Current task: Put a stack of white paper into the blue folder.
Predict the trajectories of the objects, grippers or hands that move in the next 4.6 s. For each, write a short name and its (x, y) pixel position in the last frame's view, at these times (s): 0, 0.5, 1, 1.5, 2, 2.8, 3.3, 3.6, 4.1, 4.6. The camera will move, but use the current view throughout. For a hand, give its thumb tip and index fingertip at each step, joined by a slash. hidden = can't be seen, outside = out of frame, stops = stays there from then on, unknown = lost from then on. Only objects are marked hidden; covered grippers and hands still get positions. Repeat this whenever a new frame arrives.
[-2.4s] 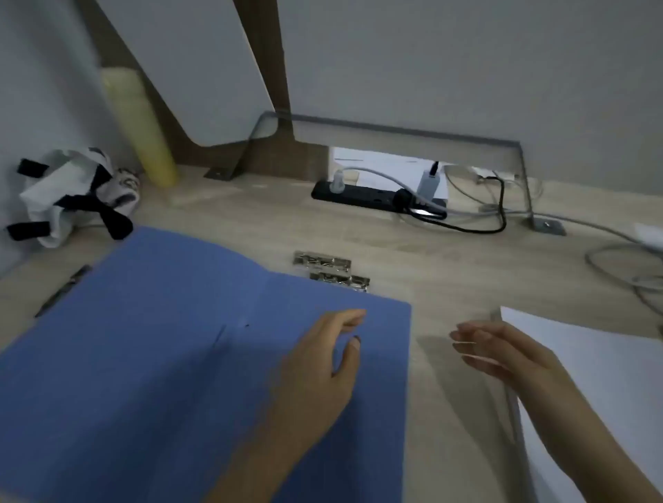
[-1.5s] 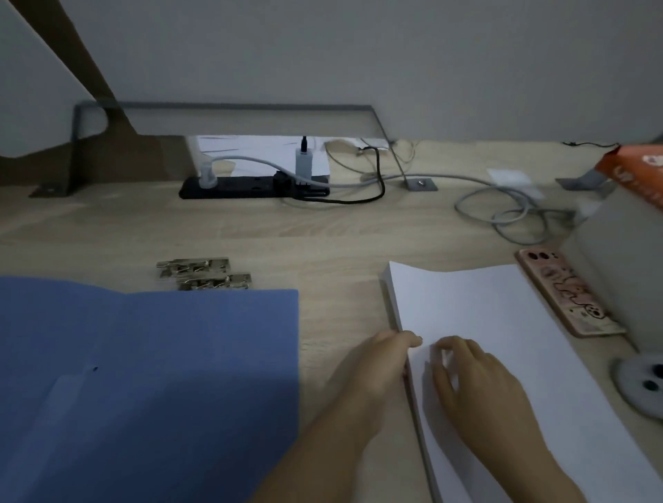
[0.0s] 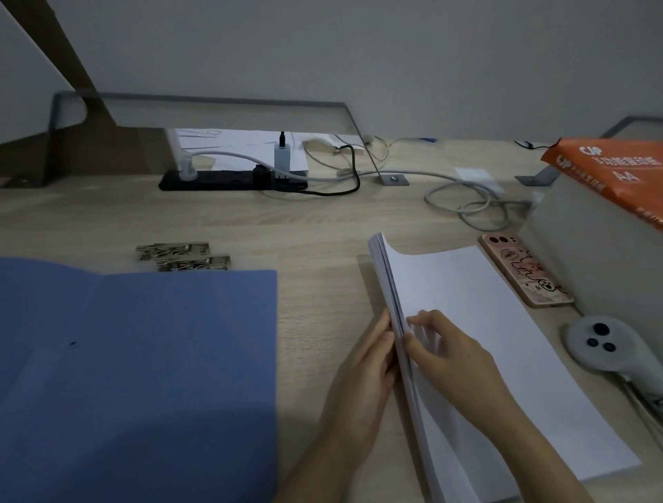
blue folder: (93, 384) (93, 384) (93, 384) (93, 384) (93, 384) (43, 373) (40, 355) (39, 340) (201, 330) (241, 377)
stack of white paper: (492, 358) (488, 358) (487, 352) (274, 363) (112, 434) (95, 452) (113, 447) (108, 456) outside hidden
left hand: (392, 337)/(401, 309) (406, 320)/(408, 312) (407, 334)/(407, 319) (198, 328)/(217, 304) outside outside outside outside outside outside
right hand: (402, 328)/(406, 318) (403, 327)/(409, 328) (443, 319)/(436, 300) (378, 348)/(362, 328) (230, 413)/(226, 378) (218, 422)/(212, 394) (224, 420)/(223, 396) (217, 431)/(216, 402) unknown

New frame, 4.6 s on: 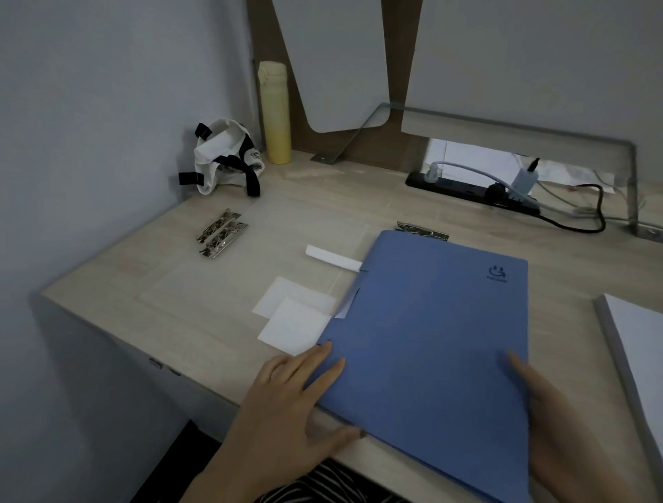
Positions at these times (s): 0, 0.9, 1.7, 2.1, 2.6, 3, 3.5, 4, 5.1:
blue folder: (435, 353) (421, 332) (405, 341) (405, 342) (425, 332) (436, 316) (435, 353) (449, 335) (461, 323)
white label strip: (334, 258) (334, 258) (334, 258) (334, 258) (334, 258) (334, 258) (334, 258) (334, 258) (365, 254)
left hand: (357, 418)/(345, 367) (378, 363)/(363, 336) (329, 281)/(332, 302) (365, 292)/(369, 309) (367, 281)/(373, 296) (380, 252)/(391, 262) (379, 308)/(379, 324) (377, 281)/(373, 303) (381, 253)/(378, 265)
right hand: (492, 333)/(481, 359) (443, 367)/(435, 313) (427, 355)/(427, 333) (425, 358)/(424, 332) (499, 340)/(500, 321) (519, 327)/(491, 334) (515, 347)/(510, 332) (511, 342)/(500, 319) (530, 341)/(525, 323)

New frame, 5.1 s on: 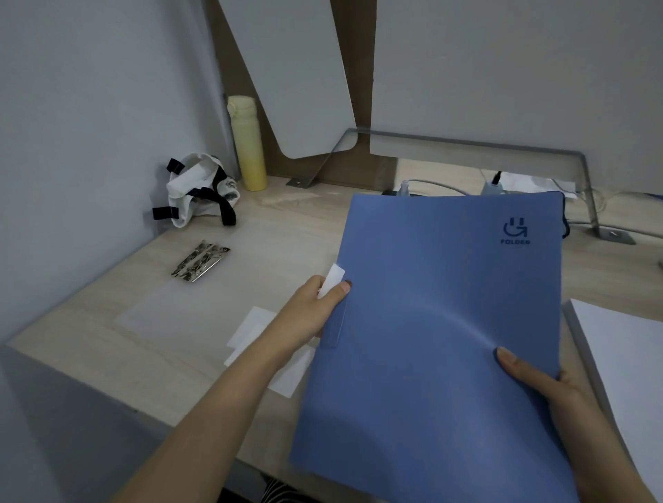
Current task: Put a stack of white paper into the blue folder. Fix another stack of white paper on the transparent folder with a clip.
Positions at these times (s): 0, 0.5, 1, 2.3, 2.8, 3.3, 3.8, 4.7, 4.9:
blue folder: (440, 337) (430, 348) (498, 359) (617, 394) (512, 363) (406, 348) (398, 335) (389, 338) (389, 338)
transparent folder with metal clips: (269, 296) (269, 296) (269, 296) (311, 309) (310, 283) (310, 293) (315, 308) (303, 303) (303, 303)
transparent folder with metal clips: (264, 275) (264, 275) (264, 275) (264, 275) (340, 271) (313, 278) (306, 291) (295, 283) (295, 283)
white label strip: (331, 281) (334, 300) (404, 294) (507, 332) (434, 333) (331, 301) stops
left hand: (349, 278)/(348, 290) (348, 295)/(365, 301) (394, 298)/(409, 305) (329, 438)/(388, 376) (385, 322)/(374, 308) (369, 381)/(402, 348) (396, 400)/(404, 379) (656, 419)/(639, 415) (624, 401)/(640, 406)
right hand: (492, 358)/(487, 339) (490, 358)/(484, 347) (567, 401)/(555, 360) outside (619, 363)/(598, 348) (461, 359)/(454, 337) (491, 355)/(458, 362) outside outside

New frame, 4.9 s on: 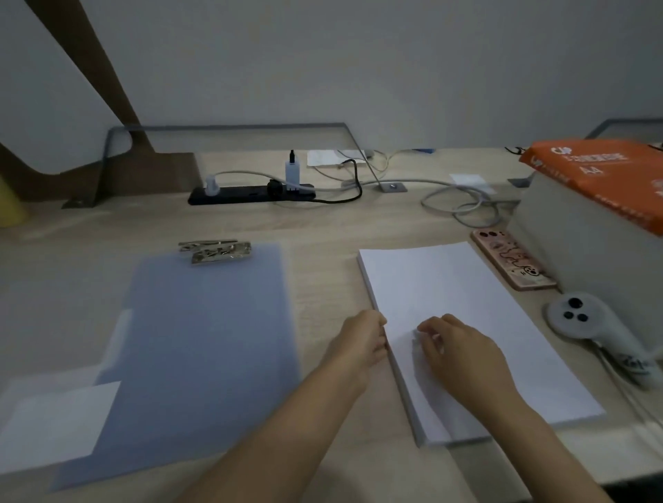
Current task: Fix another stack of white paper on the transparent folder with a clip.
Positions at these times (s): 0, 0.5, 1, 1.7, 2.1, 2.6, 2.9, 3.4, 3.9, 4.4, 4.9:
stack of white paper: (466, 322) (466, 328) (470, 327) (475, 327) (472, 326) (392, 296) (266, 340) (234, 360) (233, 361) (234, 364) (238, 357)
left hand: (386, 324)/(392, 324) (388, 342)/(407, 328) (386, 355)/(398, 328) (408, 317)/(401, 308) (424, 336)/(412, 326) (293, 309)/(306, 286) (143, 309)/(156, 300) (133, 313)/(134, 283) (141, 317)/(146, 284) (144, 319)/(146, 284) (140, 323)/(150, 288)
right hand: (420, 325)/(416, 319) (390, 330)/(411, 312) (407, 324)/(408, 322) (422, 322)/(423, 340) (436, 325)/(428, 337) (430, 271)/(427, 259) (295, 311)/(282, 300) (261, 293)/(265, 274) (199, 265)/(199, 251) (201, 246)/(207, 233) (277, 245)/(281, 235)

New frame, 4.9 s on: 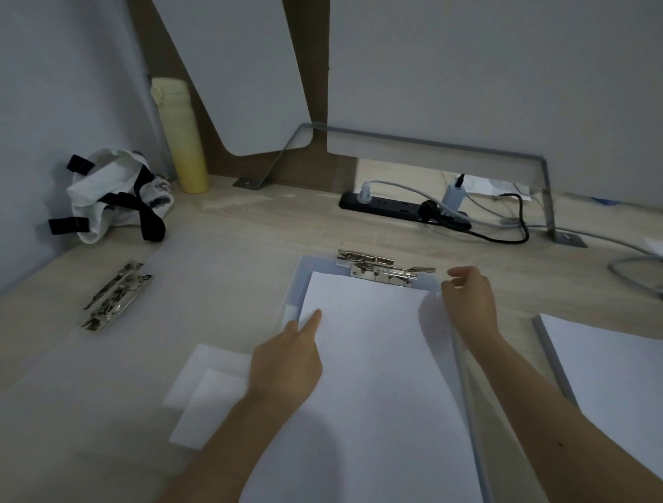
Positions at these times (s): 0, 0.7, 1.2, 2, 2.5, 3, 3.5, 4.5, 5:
left hand: (308, 327)/(318, 293) (302, 322)/(300, 335) (307, 319)/(303, 325) (306, 309)/(298, 314) (306, 310)/(297, 289) (303, 314)/(307, 272) (352, 339)/(330, 288) (349, 335)/(329, 311) (350, 342)/(333, 291)
right hand: (449, 282)/(450, 270) (442, 350)/(446, 358) (443, 348)/(458, 365) (446, 339)/(440, 342) (449, 338)/(448, 341) (446, 337)/(452, 327) (427, 292)/(417, 297) (358, 280)/(357, 263) (374, 281)/(370, 260)

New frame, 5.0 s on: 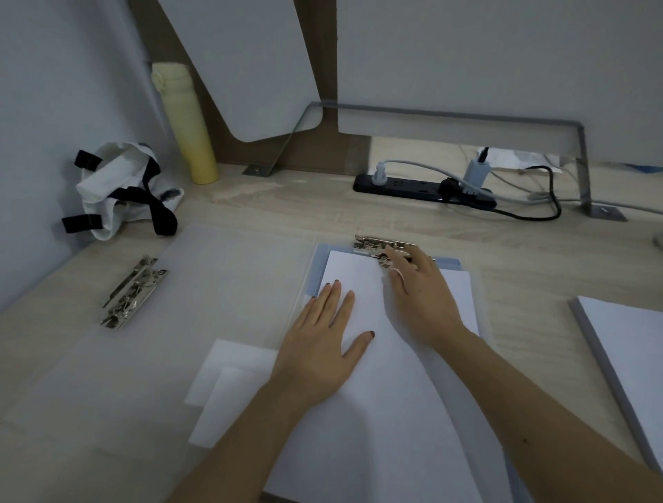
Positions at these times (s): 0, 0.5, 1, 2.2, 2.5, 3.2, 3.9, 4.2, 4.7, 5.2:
stack of white paper: (388, 373) (363, 359) stops
stack of white paper: (630, 363) (630, 363) (630, 363) outside outside outside (195, 359) (183, 361) (170, 394) (158, 424)
transparent folder with metal clips: (259, 327) (259, 327) (259, 327) (259, 327) (259, 327) (259, 327) (155, 352) (157, 355) (148, 416) (138, 441)
left hand: (372, 334)/(351, 280) (570, 384)/(561, 353) (648, 427)/outside outside/(660, 395) outside (481, 342)/(495, 316) (104, 310)/(90, 308) (102, 300)/(104, 320) (91, 381)/(113, 380) (61, 321)/(94, 372)
right hand: (394, 267)/(388, 245) outside/(647, 382) outside outside outside outside/(637, 345) (305, 335)/(289, 321) (301, 333)/(286, 321) (288, 358)/(276, 349) (285, 372)/(274, 355)

